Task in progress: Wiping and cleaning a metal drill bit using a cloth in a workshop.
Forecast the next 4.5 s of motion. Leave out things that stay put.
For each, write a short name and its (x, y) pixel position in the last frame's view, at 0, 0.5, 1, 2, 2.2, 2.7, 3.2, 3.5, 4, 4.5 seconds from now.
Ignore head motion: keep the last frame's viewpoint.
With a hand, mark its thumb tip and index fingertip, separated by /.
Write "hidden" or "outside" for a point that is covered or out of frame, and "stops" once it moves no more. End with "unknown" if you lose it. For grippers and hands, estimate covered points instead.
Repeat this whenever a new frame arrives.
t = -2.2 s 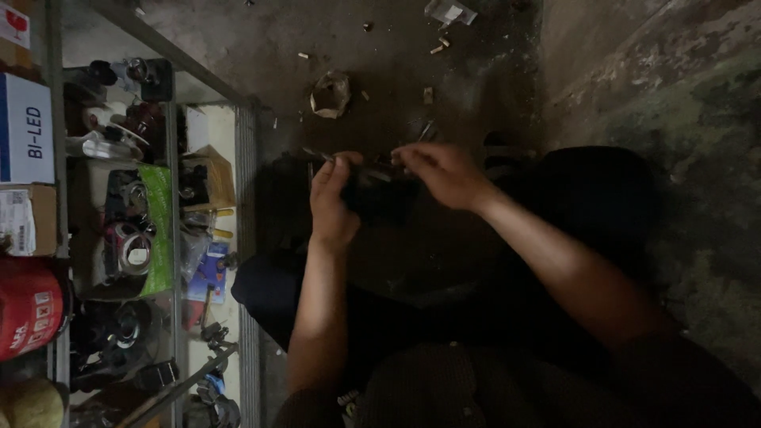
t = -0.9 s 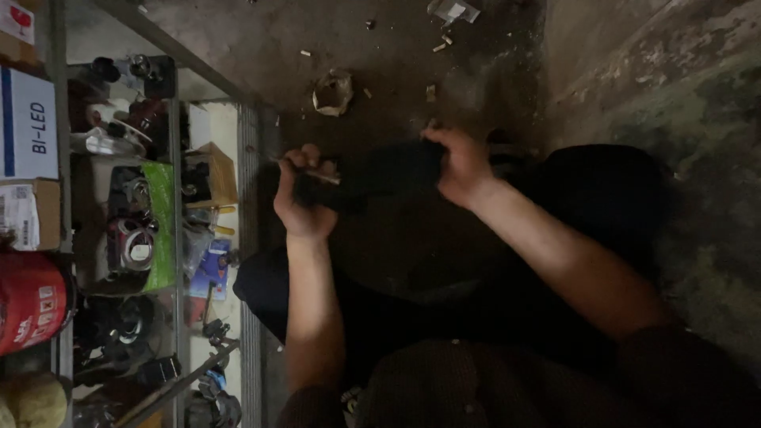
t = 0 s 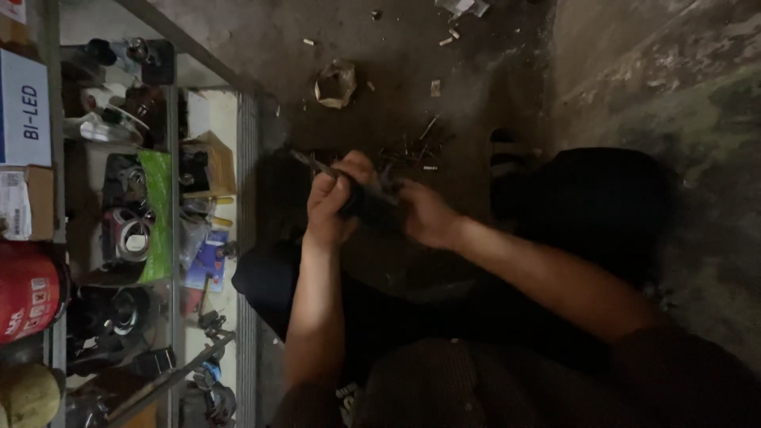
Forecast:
long metal drill bit: (335, 174) (355, 182) (349, 170) (377, 169) (379, 165) (377, 162) (357, 165) (367, 165) stops
dark blue cloth: (376, 206) (387, 196) (412, 146) (410, 185) (406, 185) (405, 195) (404, 187) (404, 191) (412, 190) (408, 182)
left hand: (343, 181)/(363, 180) (370, 192)/(386, 194) (356, 173)/(371, 170) (388, 169)/(382, 158) (388, 171)/(378, 169) (375, 166)/(385, 158) (347, 153)/(348, 159) (362, 156)/(356, 168) (370, 154)/(374, 152) (373, 157)/(370, 177)
right hand: (397, 181)/(380, 181) (418, 155)/(383, 189) (446, 141)/(419, 130) (404, 168)/(383, 159) (398, 170)/(379, 158) (405, 183)/(384, 173) (406, 199)/(383, 174) (400, 192)/(378, 180) (401, 190)/(379, 177) (398, 189)/(391, 166)

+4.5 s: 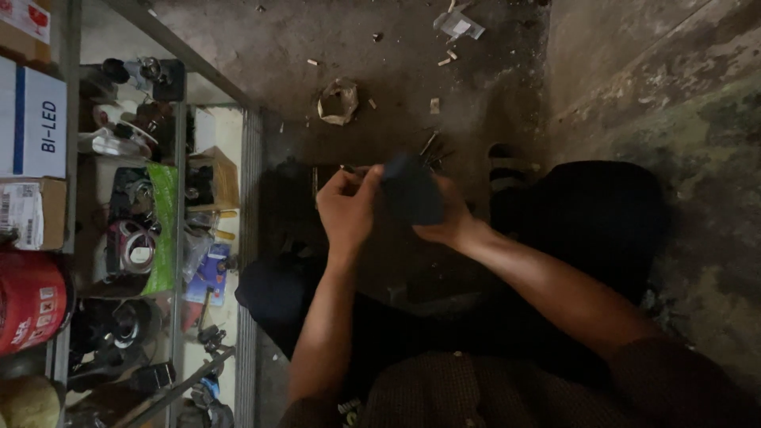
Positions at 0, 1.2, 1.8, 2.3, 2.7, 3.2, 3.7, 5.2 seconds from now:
long metal drill bit: (373, 175) (336, 178) (360, 186) (369, 184) (385, 186) (384, 188) (412, 160) (423, 154)
dark blue cloth: (410, 193) (424, 187) (425, 197) (414, 198) (410, 199) (409, 203) (419, 192) (438, 168)
left hand: (376, 168)/(373, 188) (304, 163)/(318, 165) (338, 164)/(350, 171) (362, 167)/(362, 183) (384, 174)/(379, 189) (380, 171)/(380, 183) (388, 182)/(379, 182) (419, 187)/(410, 193)
right hand: (400, 200)/(394, 177) (417, 201)/(397, 187) (410, 205)/(402, 189) (402, 195)/(384, 181) (395, 205)/(382, 192) (402, 201)/(388, 195) (410, 181)/(393, 173) (425, 161)/(409, 165)

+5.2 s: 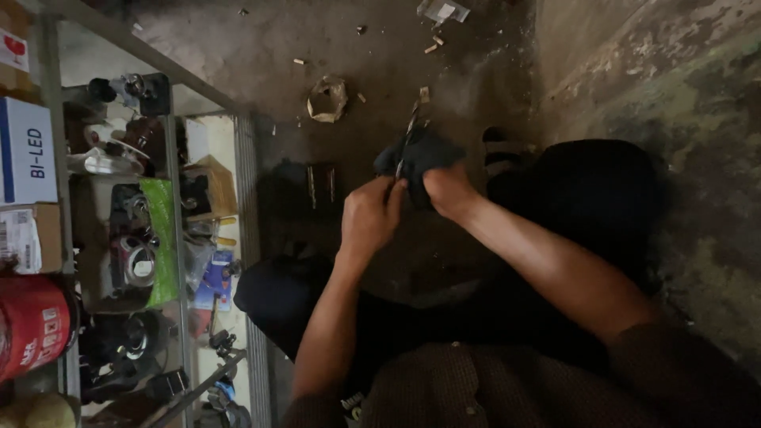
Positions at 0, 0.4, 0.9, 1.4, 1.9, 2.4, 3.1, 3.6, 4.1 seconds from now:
long metal drill bit: (404, 147) (418, 144) (409, 156) (416, 160) (423, 170) (415, 171) (403, 163) (342, 168) (345, 187)
dark blue cloth: (422, 160) (428, 151) (429, 150) (436, 146) (439, 140) (454, 126) (452, 135) (423, 166) (409, 184)
left hand: (402, 181)/(395, 188) (408, 184)/(414, 211) (407, 184)/(402, 176) (419, 196)/(414, 191) (418, 192)/(435, 200) (407, 201)/(423, 208) (391, 181)/(397, 176) (303, 162)/(317, 160) (315, 161)/(332, 168)
right hand: (408, 154)/(393, 159) (428, 135)/(399, 151) (418, 142)/(406, 151) (430, 125)/(421, 132) (437, 124)/(424, 145) (465, 102)/(441, 102) (432, 122)/(430, 131) (419, 145)/(406, 143) (403, 189)/(388, 174)

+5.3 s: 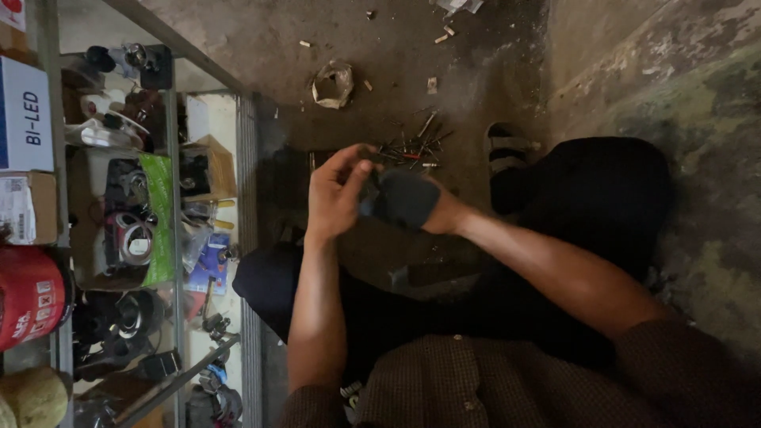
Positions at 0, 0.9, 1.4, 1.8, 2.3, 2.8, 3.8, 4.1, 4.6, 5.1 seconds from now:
long metal drill bit: (371, 174) hidden hidden (370, 172) (378, 185) (385, 198) (377, 182) (375, 177) (367, 166) (374, 166)
dark blue cloth: (400, 197) (407, 197) (404, 194) (413, 185) (412, 187) (415, 184) (411, 188) (417, 194) (394, 192) (407, 191)
left hand: (367, 163)/(371, 149) (384, 159)/(397, 150) (378, 161)/(375, 143) (364, 170)/(365, 155) (374, 175)/(377, 163) (376, 160)/(382, 146) (377, 184)/(370, 178) (384, 179)/(388, 175) (365, 156)/(358, 174) (380, 166)/(380, 164)
right hand: (394, 207)/(381, 188) (395, 196)/(379, 181) (390, 188)/(375, 166) (399, 192)/(383, 176) (400, 194)/(387, 174) (394, 187)/(382, 169) (403, 195)/(393, 168) (399, 205)/(392, 189) (390, 209)/(379, 185) (393, 200)/(383, 166)

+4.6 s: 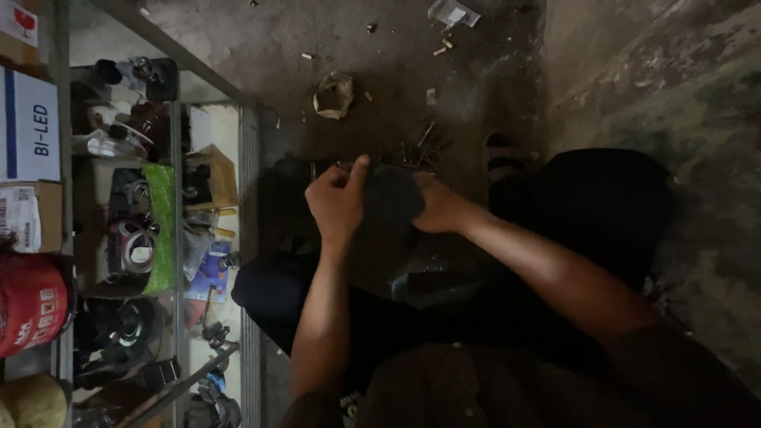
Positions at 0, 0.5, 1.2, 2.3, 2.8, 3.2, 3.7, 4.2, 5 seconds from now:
long metal drill bit: (366, 170) (373, 170) hidden hidden (393, 167) hidden hidden hidden hidden
dark blue cloth: (394, 196) (406, 194) (414, 160) (421, 152) (422, 149) (448, 158) (420, 207) (426, 208) (415, 197)
left hand: (364, 160)/(358, 178) (379, 169)/(379, 168) (406, 182)/(385, 166) (330, 154)/(340, 139) (412, 175)/(400, 163) (450, 226)/(459, 202) (371, 155)/(372, 150) (380, 168)/(382, 159) (373, 154)/(378, 151)
right hand: (389, 212)/(378, 189) (392, 204)/(382, 170) (421, 147)/(398, 148) (438, 127)/(412, 132) (433, 139)/(409, 140) (426, 159)/(400, 160) (462, 220)/(437, 220) (478, 270)/(452, 267) (473, 297)/(447, 293)

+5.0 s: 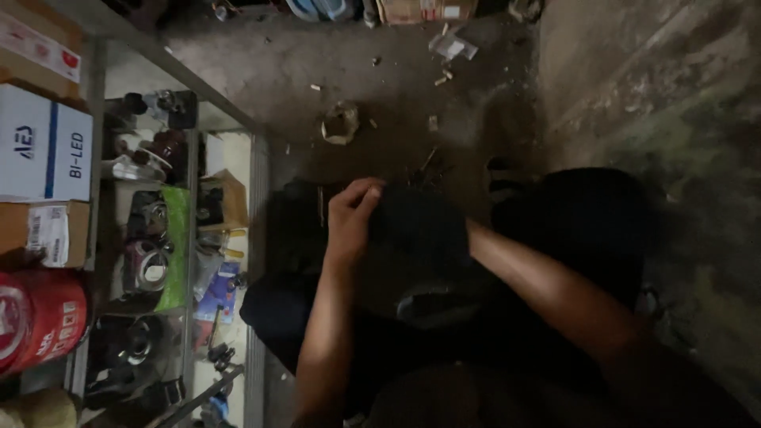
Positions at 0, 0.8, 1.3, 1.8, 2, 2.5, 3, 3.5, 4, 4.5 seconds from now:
long metal drill bit: hidden hidden hidden (347, 138) (366, 140) (350, 154) (394, 154) (393, 146) (384, 146) (388, 156)
dark blue cloth: (420, 228) (430, 266) (419, 231) (410, 181) (415, 181) (417, 191) (430, 162) (434, 150) (429, 176) (432, 185)
left hand: (379, 191)/(384, 187) (387, 235)/(383, 233) (371, 198)/(370, 195) (344, 141)/(350, 138) (367, 147)/(364, 141) (371, 162)/(370, 154) (398, 181)/(391, 166) (393, 176)/(404, 179) (387, 173)/(404, 180) (396, 178)/(409, 190)
right hand: (479, 329)/(453, 325) (426, 245)/(403, 244) (420, 224)/(400, 221) (403, 210)/(387, 195) (394, 202)/(379, 183) (387, 190)/(377, 175) (400, 193)/(397, 169) (394, 186)/(400, 140) (390, 160)/(396, 176) (398, 179)/(394, 177)

